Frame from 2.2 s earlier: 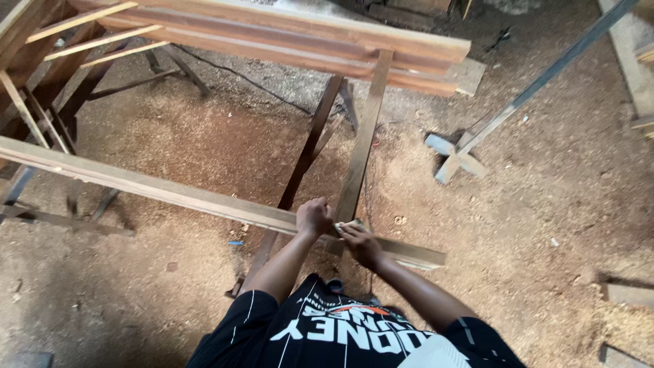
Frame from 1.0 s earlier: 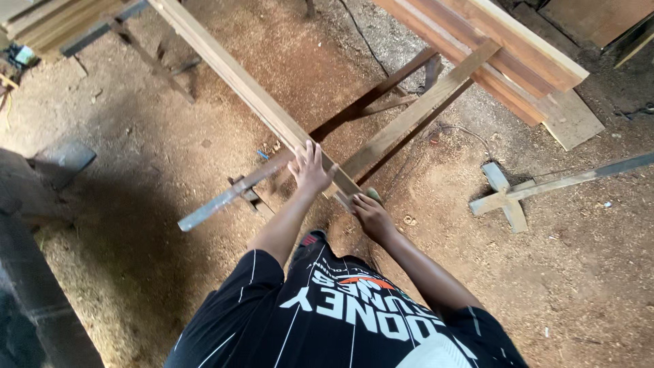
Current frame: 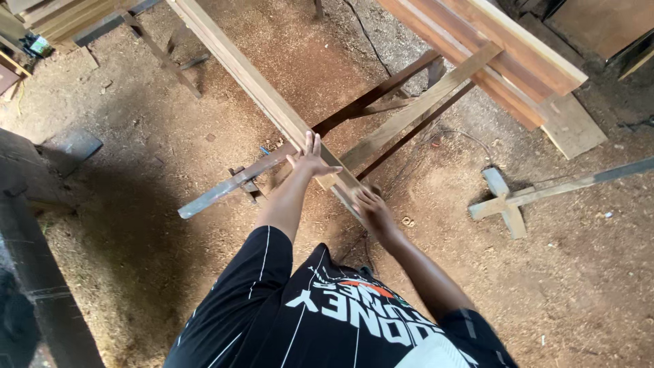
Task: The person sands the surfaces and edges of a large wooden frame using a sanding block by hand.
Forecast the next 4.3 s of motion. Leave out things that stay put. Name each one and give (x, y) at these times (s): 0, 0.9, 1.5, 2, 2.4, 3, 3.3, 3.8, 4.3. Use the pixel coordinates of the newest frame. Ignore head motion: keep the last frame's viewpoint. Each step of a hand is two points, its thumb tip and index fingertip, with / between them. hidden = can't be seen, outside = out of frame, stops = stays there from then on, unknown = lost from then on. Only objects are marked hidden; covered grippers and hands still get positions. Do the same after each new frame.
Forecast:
small hand sanding block with pale green sandpaper: (370, 193) (421, 219) (424, 211) (423, 242) (445, 226) (472, 244) (476, 214) (471, 135) (462, 106)
left hand: (342, 171)/(316, 133) (365, 167)/(341, 130) (387, 179)/(370, 149) (391, 190)/(368, 162) (391, 181)/(375, 154) (374, 182)/(364, 175) (400, 187)/(387, 180) (468, 138)/(463, 137) (445, 111)/(457, 97)
right hand: (357, 206)/(356, 199) (406, 234)/(403, 223) (414, 228)/(409, 215) (418, 248)/(413, 251) (445, 221)/(446, 226) (473, 235)/(473, 239) (478, 220)/(479, 225) (467, 152)/(472, 145) (467, 120)/(460, 98)

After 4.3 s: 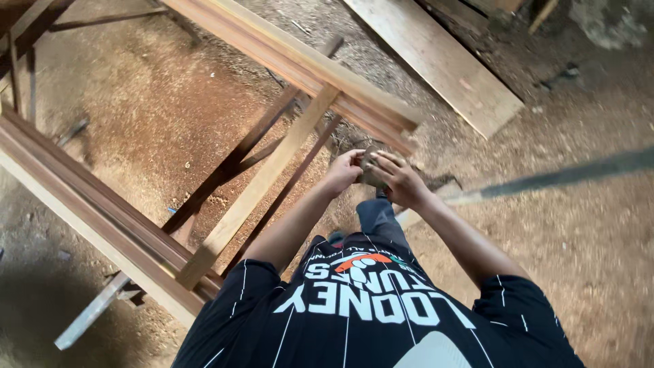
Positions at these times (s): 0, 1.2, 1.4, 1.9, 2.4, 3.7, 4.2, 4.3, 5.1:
small hand sanding block with pale green sandpaper: (375, 168) (431, 121) (422, 116) (417, 119) (412, 107) (402, 107) (393, 104) (405, 114) (360, 97)
left hand: (362, 172)/(370, 153) (406, 134)/(400, 118) (404, 133)/(399, 117) (403, 133)/(393, 113) (359, 145)/(338, 126) (371, 154)/(335, 135) (426, 163)/(389, 149) (429, 158)/(386, 146) (417, 151)/(381, 146)
right hand: (382, 185)/(370, 166) (422, 144)/(415, 125) (411, 137)/(406, 121) (410, 138)/(400, 122) (400, 127)/(396, 110) (403, 132)/(388, 119) (390, 124)/(379, 114) (397, 134)/(386, 123) (363, 113)/(355, 110)

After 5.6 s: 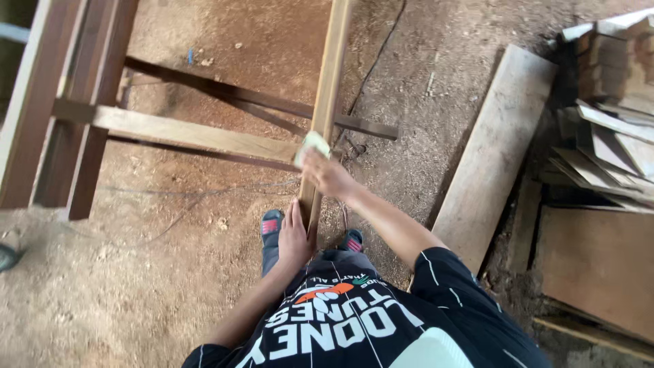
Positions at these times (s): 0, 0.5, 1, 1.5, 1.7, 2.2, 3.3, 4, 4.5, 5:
small hand sanding block with pale green sandpaper: (313, 149) (326, 160) (322, 175) (318, 153) (311, 164) (311, 175) (302, 180) (295, 207) (299, 212) (300, 193)
left hand: (314, 226)/(293, 202) (323, 229)/(303, 209) (326, 234)/(302, 211) (315, 229)/(292, 221) (289, 209)/(270, 210) (279, 216)/(277, 219) (293, 213)/(287, 204) (270, 219)/(260, 217) (280, 213)/(252, 225) (271, 202)/(246, 206)
right hand: (307, 172)/(301, 156) (323, 183)/(313, 177) (328, 194)/(315, 191) (315, 172)/(318, 178) (320, 187)/(304, 184) (323, 183)/(308, 186) (309, 196)/(299, 191) (305, 225)/(292, 222) (307, 226)/(296, 229) (302, 208)/(305, 212)

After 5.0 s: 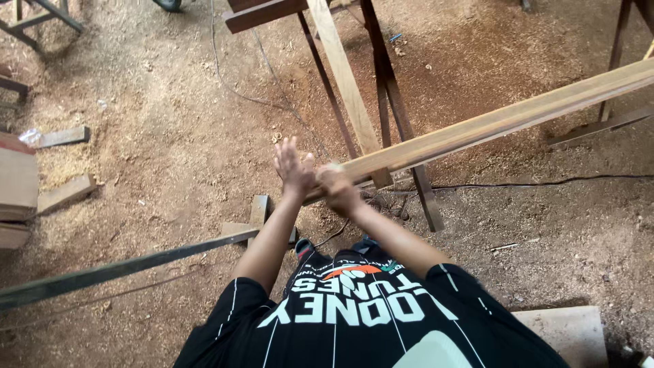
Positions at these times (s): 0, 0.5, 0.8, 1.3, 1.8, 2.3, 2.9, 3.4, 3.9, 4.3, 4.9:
small hand sanding block with pale green sandpaper: (329, 173) (362, 157) (366, 156) (342, 151) (350, 150) (336, 154) (343, 153) (332, 157) (336, 162) (367, 153) (377, 156)
left hand: (309, 155)/(294, 138) (325, 166)/(313, 153) (322, 166)/(313, 152) (315, 163)/(307, 158) (310, 163)/(301, 160) (303, 163)/(298, 163) (295, 166)/(291, 165) (294, 174)/(290, 166) (304, 171)/(299, 159) (305, 173)/(299, 164) (309, 173)/(299, 166)
right hand: (317, 181)/(317, 187) (348, 161)/(350, 169) (357, 160)/(361, 169) (338, 157)/(337, 156) (347, 151)/(344, 155) (345, 147)/(339, 157) (337, 161)/(335, 157) (331, 155)/(331, 159) (332, 163)/(329, 162) (358, 153)/(354, 157) (372, 159)/(365, 163)

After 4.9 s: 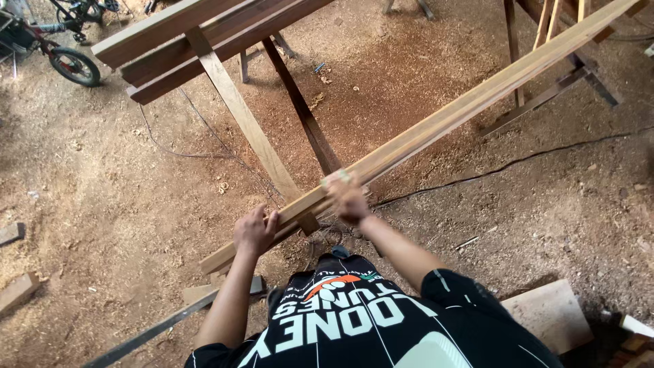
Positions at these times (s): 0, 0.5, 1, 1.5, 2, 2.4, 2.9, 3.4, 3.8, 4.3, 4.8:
small hand sanding block with pale green sandpaper: (336, 180) (351, 171) (358, 166) (341, 176) (336, 180) (315, 195) (325, 185) (334, 174) (348, 161) (348, 165) (342, 171)
left hand: (275, 211)/(264, 206) (276, 212)/(266, 208) (276, 218)/(268, 215) (269, 223)/(263, 227) (264, 224)/(258, 226) (265, 224)/(260, 228) (265, 222)/(261, 225) (263, 221)/(259, 223) (261, 222)/(255, 222) (265, 223)/(256, 228) (265, 217)/(254, 210)
right hand: (332, 185)/(326, 189) (342, 173)/(340, 182) (347, 168)/(345, 173) (329, 181)/(327, 177) (324, 190)/(321, 188) (308, 207)/(308, 197) (322, 185)/(323, 196) (326, 172)/(326, 177) (337, 165)/(336, 169) (358, 155)/(340, 167) (334, 173)/(327, 178)

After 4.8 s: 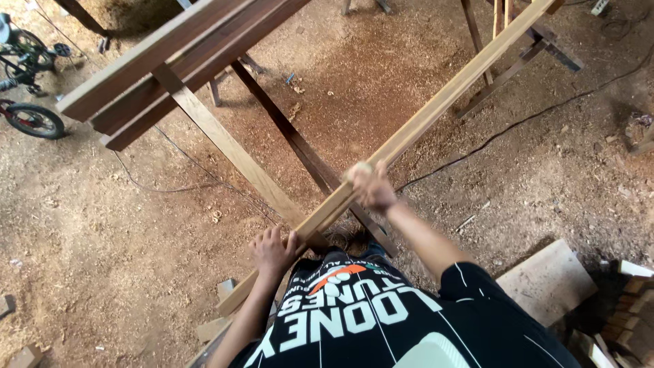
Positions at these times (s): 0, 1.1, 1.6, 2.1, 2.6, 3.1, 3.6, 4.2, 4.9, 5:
small hand sanding block with pale green sandpaper: (361, 172) (364, 163) (365, 162) (364, 166) (367, 156) (381, 130) (370, 139) (376, 136) (355, 155) (365, 146)
left hand: (295, 232)/(280, 227) (325, 203)/(314, 196) (323, 201)/(314, 201) (320, 205)/(312, 201) (300, 207)/(290, 203) (318, 173)/(307, 171) (322, 174)/(311, 172) (331, 171)/(324, 178) (334, 166)/(328, 172) (334, 165)/(328, 172)
right hand: (354, 175)/(346, 181) (361, 163)/(355, 168) (361, 167)/(358, 163) (361, 165)/(353, 160) (362, 165)/(350, 155) (377, 137)/(369, 141) (366, 145)/(358, 147) (366, 144)/(361, 144) (360, 152)/(354, 160) (378, 136)/(364, 148)

